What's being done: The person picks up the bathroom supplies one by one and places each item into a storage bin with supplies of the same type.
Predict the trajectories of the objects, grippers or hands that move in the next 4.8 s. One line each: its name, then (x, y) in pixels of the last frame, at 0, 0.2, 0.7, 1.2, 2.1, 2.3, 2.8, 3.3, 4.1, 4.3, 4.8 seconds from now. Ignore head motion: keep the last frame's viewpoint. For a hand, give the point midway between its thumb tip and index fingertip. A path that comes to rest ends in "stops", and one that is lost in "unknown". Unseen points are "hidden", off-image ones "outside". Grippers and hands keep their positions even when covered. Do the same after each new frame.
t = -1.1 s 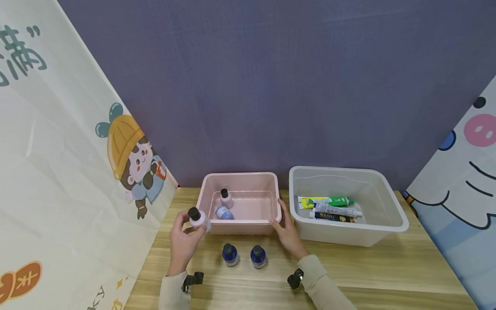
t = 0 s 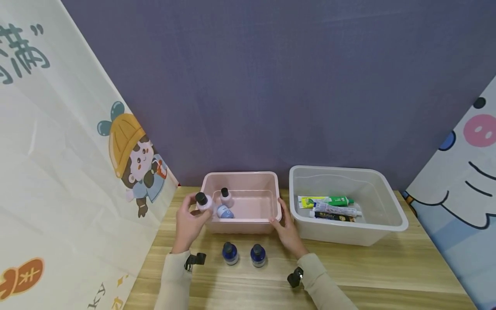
pale pink bottle with black cap: (205, 204) (207, 200) (213, 194) (217, 192) (222, 188) (224, 186) (227, 183) (230, 181) stops
left hand: (207, 204) (209, 200) (216, 194) (219, 192) (225, 187) (226, 185) (229, 182) (233, 181) stops

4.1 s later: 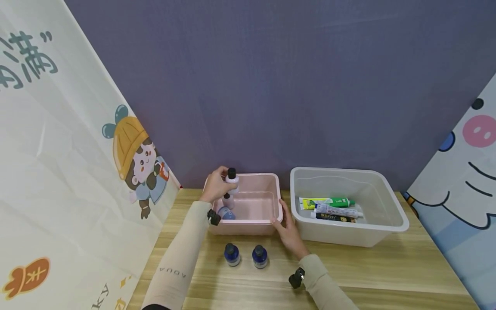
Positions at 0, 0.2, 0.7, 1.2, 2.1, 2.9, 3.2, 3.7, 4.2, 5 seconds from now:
pale pink bottle with black cap: (233, 180) (232, 180) (233, 182) (236, 183) (237, 187) (255, 201) stops
left hand: (235, 180) (235, 180) (238, 181) (241, 183) (243, 185) (241, 192) (241, 190) (244, 186) (237, 196) (220, 223)

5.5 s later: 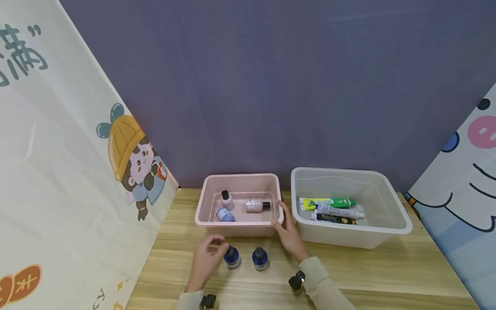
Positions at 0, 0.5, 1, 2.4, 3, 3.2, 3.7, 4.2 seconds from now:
dark blue bottle with black cap: (232, 257) (232, 256) (231, 256) (229, 254) (226, 248) (225, 247) (222, 241) (221, 235)
left hand: (228, 244) (235, 255) (236, 257) (234, 255) (231, 250) (230, 248) (227, 242) (226, 236)

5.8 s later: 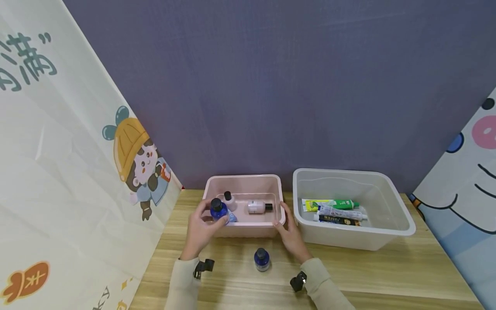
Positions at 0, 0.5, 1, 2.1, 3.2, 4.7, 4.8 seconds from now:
dark blue bottle with black cap: (219, 210) (219, 205) (220, 201) (223, 192) (230, 188) (237, 187) (237, 187)
left hand: (224, 211) (225, 206) (225, 202) (228, 194) (235, 190) (242, 187) (243, 187)

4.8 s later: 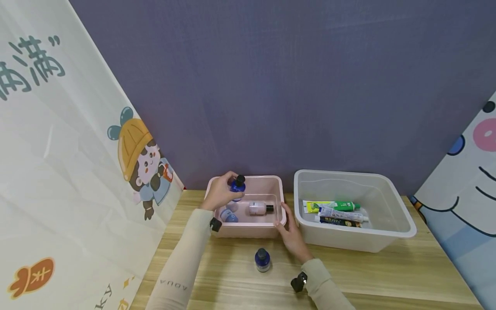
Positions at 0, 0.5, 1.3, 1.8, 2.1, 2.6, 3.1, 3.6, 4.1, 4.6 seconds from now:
dark blue bottle with black cap: (238, 187) (240, 187) (241, 187) (240, 188) (241, 188) (242, 188) (241, 191) (242, 197) (240, 206) (240, 206)

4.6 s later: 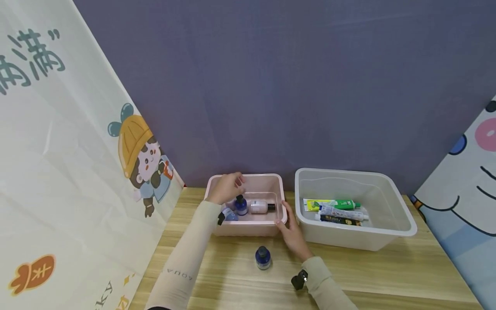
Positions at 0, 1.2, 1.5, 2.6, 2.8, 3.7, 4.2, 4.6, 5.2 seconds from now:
dark blue bottle with black cap: (263, 257) (263, 257) (263, 257) (263, 258) (263, 257) (263, 256) (263, 256) (261, 255) (257, 249)
left hand: (246, 187) (247, 230) (252, 242) (268, 258) (268, 259) (269, 260) (269, 260) (267, 258) (264, 253)

